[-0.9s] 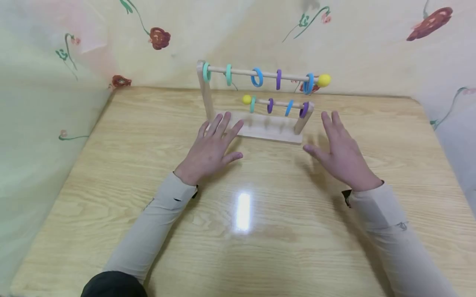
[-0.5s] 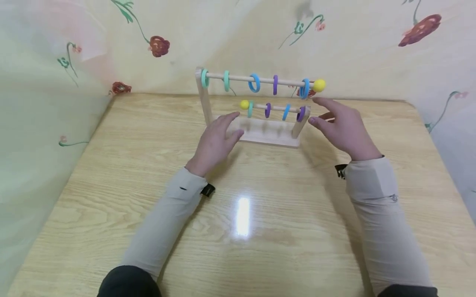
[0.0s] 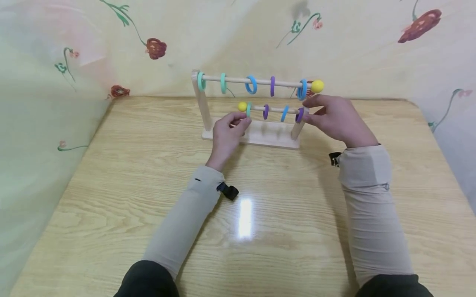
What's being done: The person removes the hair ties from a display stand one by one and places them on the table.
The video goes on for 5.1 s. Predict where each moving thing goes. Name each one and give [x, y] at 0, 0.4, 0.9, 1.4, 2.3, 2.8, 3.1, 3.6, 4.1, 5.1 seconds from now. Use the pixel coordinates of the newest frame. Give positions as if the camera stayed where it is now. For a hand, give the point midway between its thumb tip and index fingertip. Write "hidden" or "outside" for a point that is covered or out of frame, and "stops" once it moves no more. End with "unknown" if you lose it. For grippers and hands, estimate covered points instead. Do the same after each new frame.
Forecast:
mint green hair tie: [248, 111] [251, 110] [250, 108] [235, 103] [227, 122] [216, 143] [211, 143] [208, 143] stops
left hand: [257, 117] [260, 119] [259, 117] [245, 111] [232, 124] [220, 147] [216, 148] [213, 146] [213, 143] [274, 115]

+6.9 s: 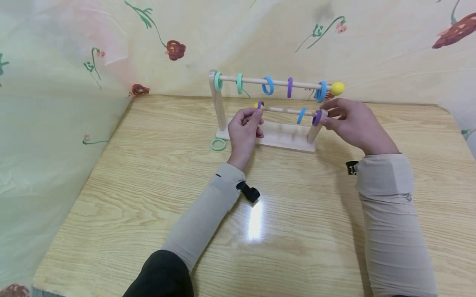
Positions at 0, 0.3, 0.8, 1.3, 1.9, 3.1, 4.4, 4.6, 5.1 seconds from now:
purple hair tie: [260, 106] [251, 105] [250, 112] [242, 131] [235, 150] [232, 148] stops
left hand: [268, 110] [260, 109] [259, 115] [250, 138] [243, 154] [242, 152] [250, 157] stops

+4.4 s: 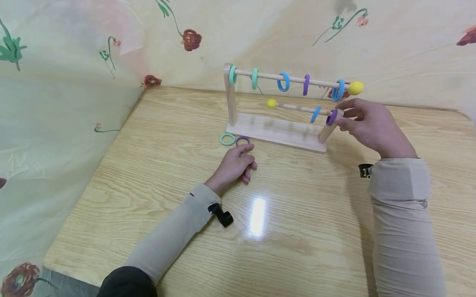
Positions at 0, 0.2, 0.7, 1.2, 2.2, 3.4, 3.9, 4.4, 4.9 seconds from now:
blue hair tie: [315, 114] [315, 114] [315, 114] [315, 114] [315, 114] [315, 113] [305, 108] [292, 104] [277, 96]
left hand: [261, 151] [261, 151] [262, 151] [286, 150] [310, 120] [321, 123] [313, 115] [302, 109] [286, 100]

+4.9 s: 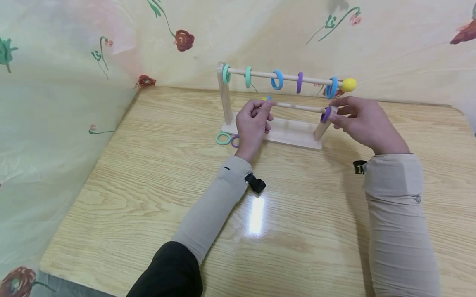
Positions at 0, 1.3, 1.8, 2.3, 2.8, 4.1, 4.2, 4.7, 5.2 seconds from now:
blue hair tie: [269, 99] [259, 129] [259, 140] [260, 150] [257, 147] [254, 143] stops
left hand: [279, 103] [263, 128] [264, 145] [265, 155] [265, 148] [263, 142] [263, 143] [271, 138] [302, 124]

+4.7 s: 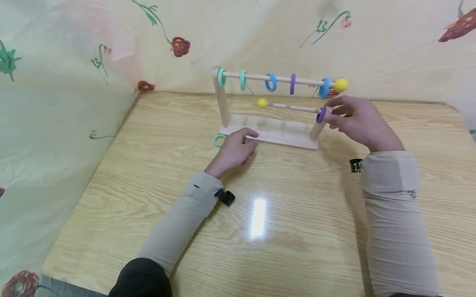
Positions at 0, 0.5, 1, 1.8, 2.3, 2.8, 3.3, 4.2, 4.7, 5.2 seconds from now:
purple hair tie: [321, 115] [321, 115] [321, 115] [321, 118] [305, 113] [284, 104] [263, 101] [254, 118] [266, 154] [268, 155]
left hand: [267, 139] [297, 125] [325, 121] [328, 128] [316, 120] [294, 111] [269, 106] [259, 124] [272, 152] [280, 160]

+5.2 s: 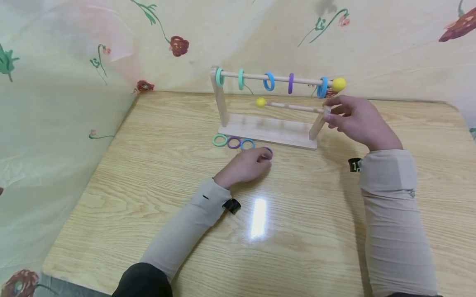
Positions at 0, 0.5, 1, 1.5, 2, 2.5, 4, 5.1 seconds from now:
purple hair tie: [267, 153] [273, 149] [263, 148] [261, 147] stops
blue hair tie: [323, 87] [323, 87] [323, 87] [323, 87] [323, 87] [323, 87] [323, 87] [334, 87]
left hand: [279, 159] [285, 161] [286, 157] [281, 156] [281, 152] [215, 69] [222, 69] [222, 70]
right hand: [331, 111] [331, 111] [330, 111] [330, 111] [330, 111] [330, 111] [332, 101] [341, 99]

